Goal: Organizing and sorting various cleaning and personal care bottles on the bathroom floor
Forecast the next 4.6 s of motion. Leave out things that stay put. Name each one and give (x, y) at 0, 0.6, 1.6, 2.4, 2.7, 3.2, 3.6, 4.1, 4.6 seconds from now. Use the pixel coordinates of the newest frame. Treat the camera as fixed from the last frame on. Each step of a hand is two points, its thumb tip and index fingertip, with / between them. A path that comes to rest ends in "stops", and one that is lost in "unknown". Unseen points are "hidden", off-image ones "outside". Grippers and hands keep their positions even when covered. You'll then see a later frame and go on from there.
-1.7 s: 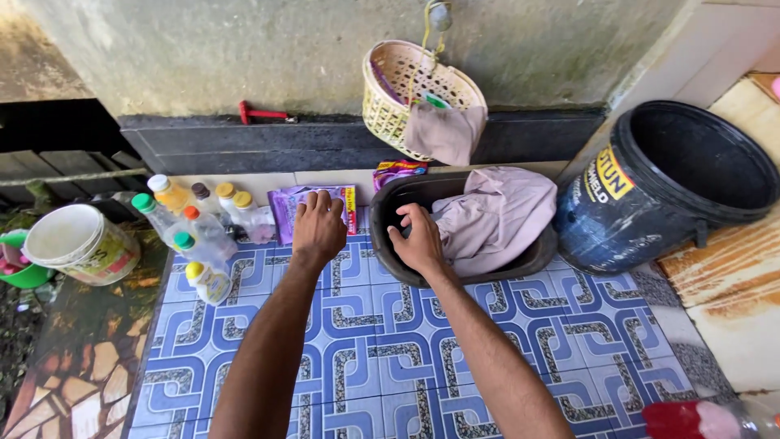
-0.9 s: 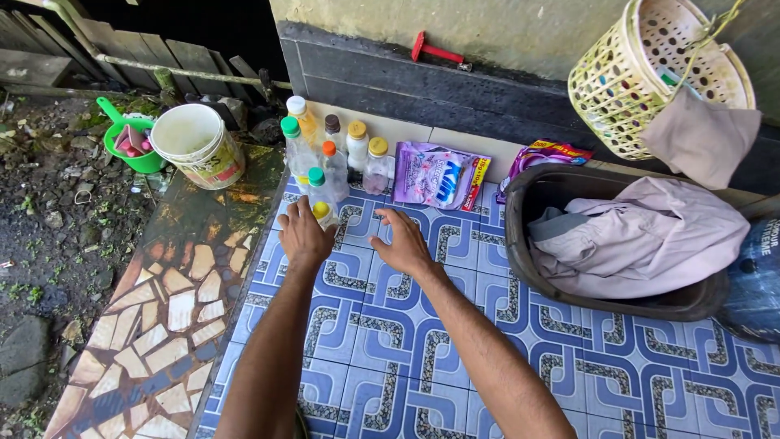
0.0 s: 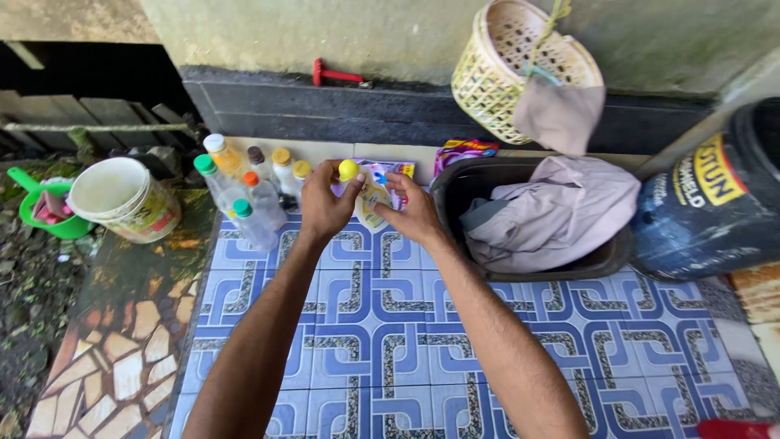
small white baby wash bottle: (370, 204) (651, 217) outside outside outside outside outside outside outside
small yellow bottle cap: (349, 169) (669, 152) outside outside outside outside outside outside outside
left hand: (361, 178)/(346, 172) (667, 165)/(643, 151) outside outside outside outside outside outside outside
right hand: (372, 209)/(387, 175) (627, 198)/(630, 182) outside outside outside outside outside outside outside

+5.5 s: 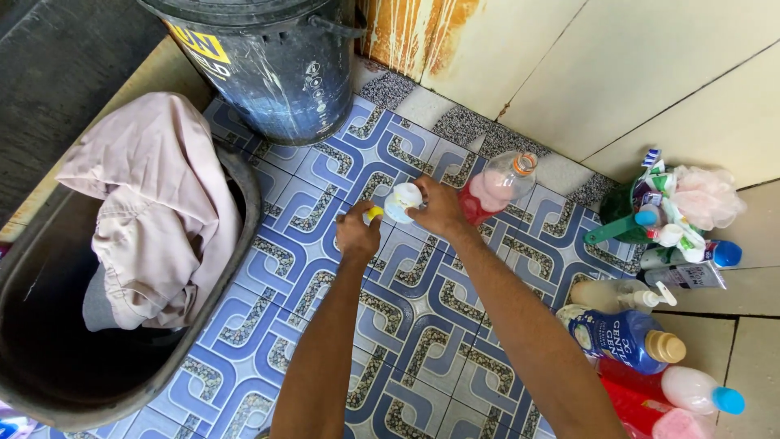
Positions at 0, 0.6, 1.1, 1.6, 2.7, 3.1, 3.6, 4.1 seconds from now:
small yellow bottle cap: (374, 213) hidden hidden hidden (377, 236) stops
clear plastic bottle of red liquid: (495, 188) (495, 188) (495, 188) (489, 191) (480, 214) (475, 221) (520, 181) (488, 196)
left hand: (380, 217)/(371, 202) (403, 222)/(379, 190) (406, 230)/(372, 189) (406, 216)/(373, 177) (374, 216)/(341, 180) (359, 198)/(329, 162) (385, 192)/(358, 156) (374, 193)/(345, 164)
right hand: (407, 212)/(413, 188) (406, 218)/(419, 156) (421, 246)/(437, 241) (459, 202)/(508, 157) (469, 204)/(502, 157) (456, 215)/(483, 150) (499, 178)/(562, 111) (465, 195)/(509, 130)

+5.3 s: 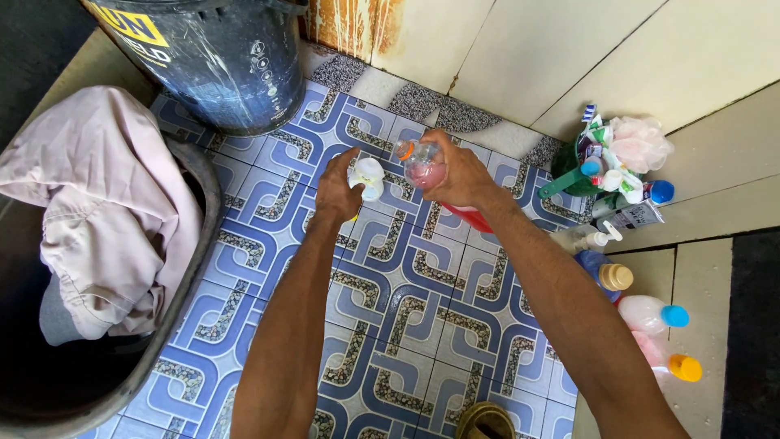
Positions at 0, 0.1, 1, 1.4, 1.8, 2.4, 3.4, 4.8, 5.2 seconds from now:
small white baby wash bottle: (368, 179) (368, 180) (385, 142) (411, 121) (419, 117) (404, 141) (406, 169) stops
clear plastic bottle of red liquid: (439, 177) (439, 177) (482, 128) (498, 111) (519, 140) (538, 121) (550, 144) (556, 140) (560, 140)
left hand: (359, 187)/(356, 150) (365, 187)/(358, 148) (391, 130)/(375, 111) (419, 84)/(408, 63) (422, 67)/(410, 37) (419, 107)/(405, 75) (417, 155)/(409, 128) (418, 158)/(412, 132) (420, 157)/(413, 132)
right hand: (424, 201)/(422, 143) (425, 201)/(422, 145) (475, 115)/(502, 74) (490, 95)/(525, 46) (480, 136)/(538, 53) (489, 151)/(533, 50) (486, 167)/(502, 79) (497, 166)/(494, 82) (499, 164)/(496, 81)

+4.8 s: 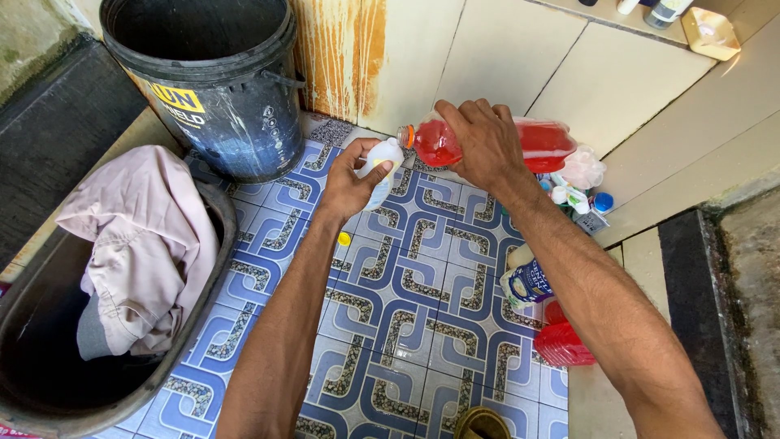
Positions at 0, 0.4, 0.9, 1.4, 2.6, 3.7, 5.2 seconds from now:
small white baby wash bottle: (380, 171) (382, 171) (391, 154) (404, 56) (393, 159) (399, 164) (402, 164)
clear plastic bottle of red liquid: (487, 144) (490, 144) (490, 136) (500, 110) (495, 150) (505, 147) (519, 144)
left hand: (392, 166)/(386, 149) (393, 165)/(387, 149) (400, 142)/(395, 125) (409, 24)/outside (401, 149)/(397, 132) (408, 159)/(404, 142) (413, 157)/(410, 140)
right hand: (451, 169)/(438, 108) (452, 167)/(439, 107) (451, 162)/(456, 89) (473, 104)/(510, 32) (460, 173)/(464, 104) (465, 166)/(463, 103) (481, 169)/(468, 101)

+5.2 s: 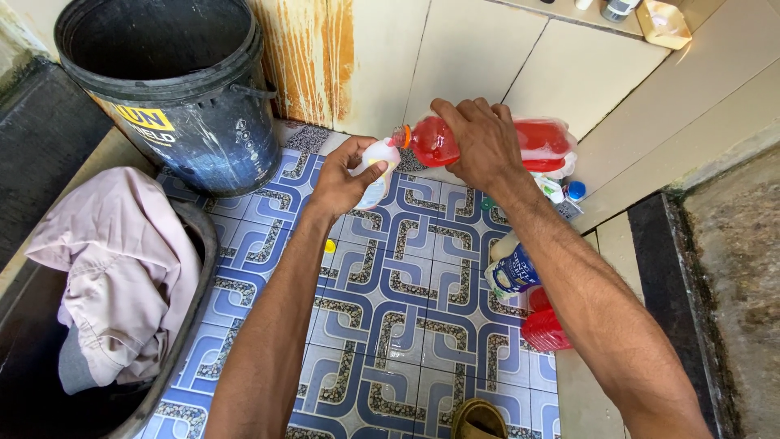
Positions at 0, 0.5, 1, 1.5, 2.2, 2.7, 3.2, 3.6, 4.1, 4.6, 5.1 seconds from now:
small white baby wash bottle: (377, 172) (387, 152) (373, 127) (358, 101) (361, 111) (363, 141) (355, 178) (361, 186) (370, 186) (373, 191) (375, 191)
clear plastic bottle of red liquid: (487, 144) (467, 155) (467, 134) (467, 128) (461, 128) (443, 148) (423, 165) (438, 168) (454, 166) (466, 166) (470, 169)
left hand: (386, 165)/(382, 148) (393, 134)/(389, 116) (361, 99)/(359, 82) (339, 59)/(337, 47) (340, 68)/(337, 58) (355, 114)/(348, 99) (360, 172)/(353, 159) (366, 182)/(358, 169) (377, 182)/(370, 167) (380, 186)/(374, 171) (384, 190)/(376, 173)
right hand: (453, 171)/(434, 106) (442, 154)/(465, 89) (458, 128)/(487, 70) (460, 114)/(490, 59) (451, 117)/(479, 56) (422, 153)/(442, 90) (409, 185)/(406, 129) (415, 194)/(405, 141) (425, 190)/(411, 137) (436, 193)/(419, 137) (441, 196)/(420, 141)

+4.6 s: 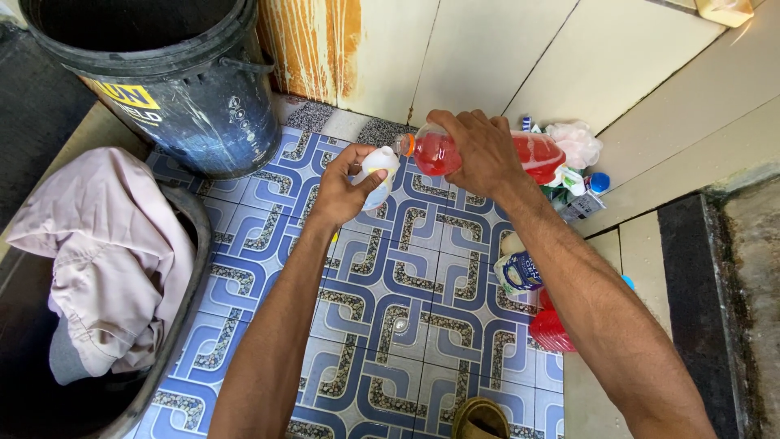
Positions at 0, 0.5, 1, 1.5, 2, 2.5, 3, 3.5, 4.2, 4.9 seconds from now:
small white baby wash bottle: (378, 177) (380, 178) (380, 179) (385, 178) (402, 164) (402, 175) (376, 185) (322, 189) (321, 197) (333, 196)
clear plastic bottle of red liquid: (483, 154) (488, 157) (489, 157) (495, 157) (487, 155) (485, 172) (461, 176) (410, 173) (419, 173) (434, 169)
left hand: (386, 172)/(380, 155) (390, 176)/(382, 157) (391, 179)/(385, 160) (396, 177)/(391, 158) (413, 150)/(407, 130) (411, 155)/(406, 140) (385, 172)/(377, 158) (329, 179)/(319, 166) (331, 193)/(321, 176) (342, 193)/(335, 176)
right hand: (447, 182)/(432, 119) (453, 185)/(434, 123) (456, 188)/(434, 124) (463, 188)/(442, 122) (464, 179)/(471, 98) (456, 184)/(465, 112) (442, 200)/(437, 138) (390, 202)/(371, 141) (392, 203)/(368, 141) (404, 201)/(377, 143)

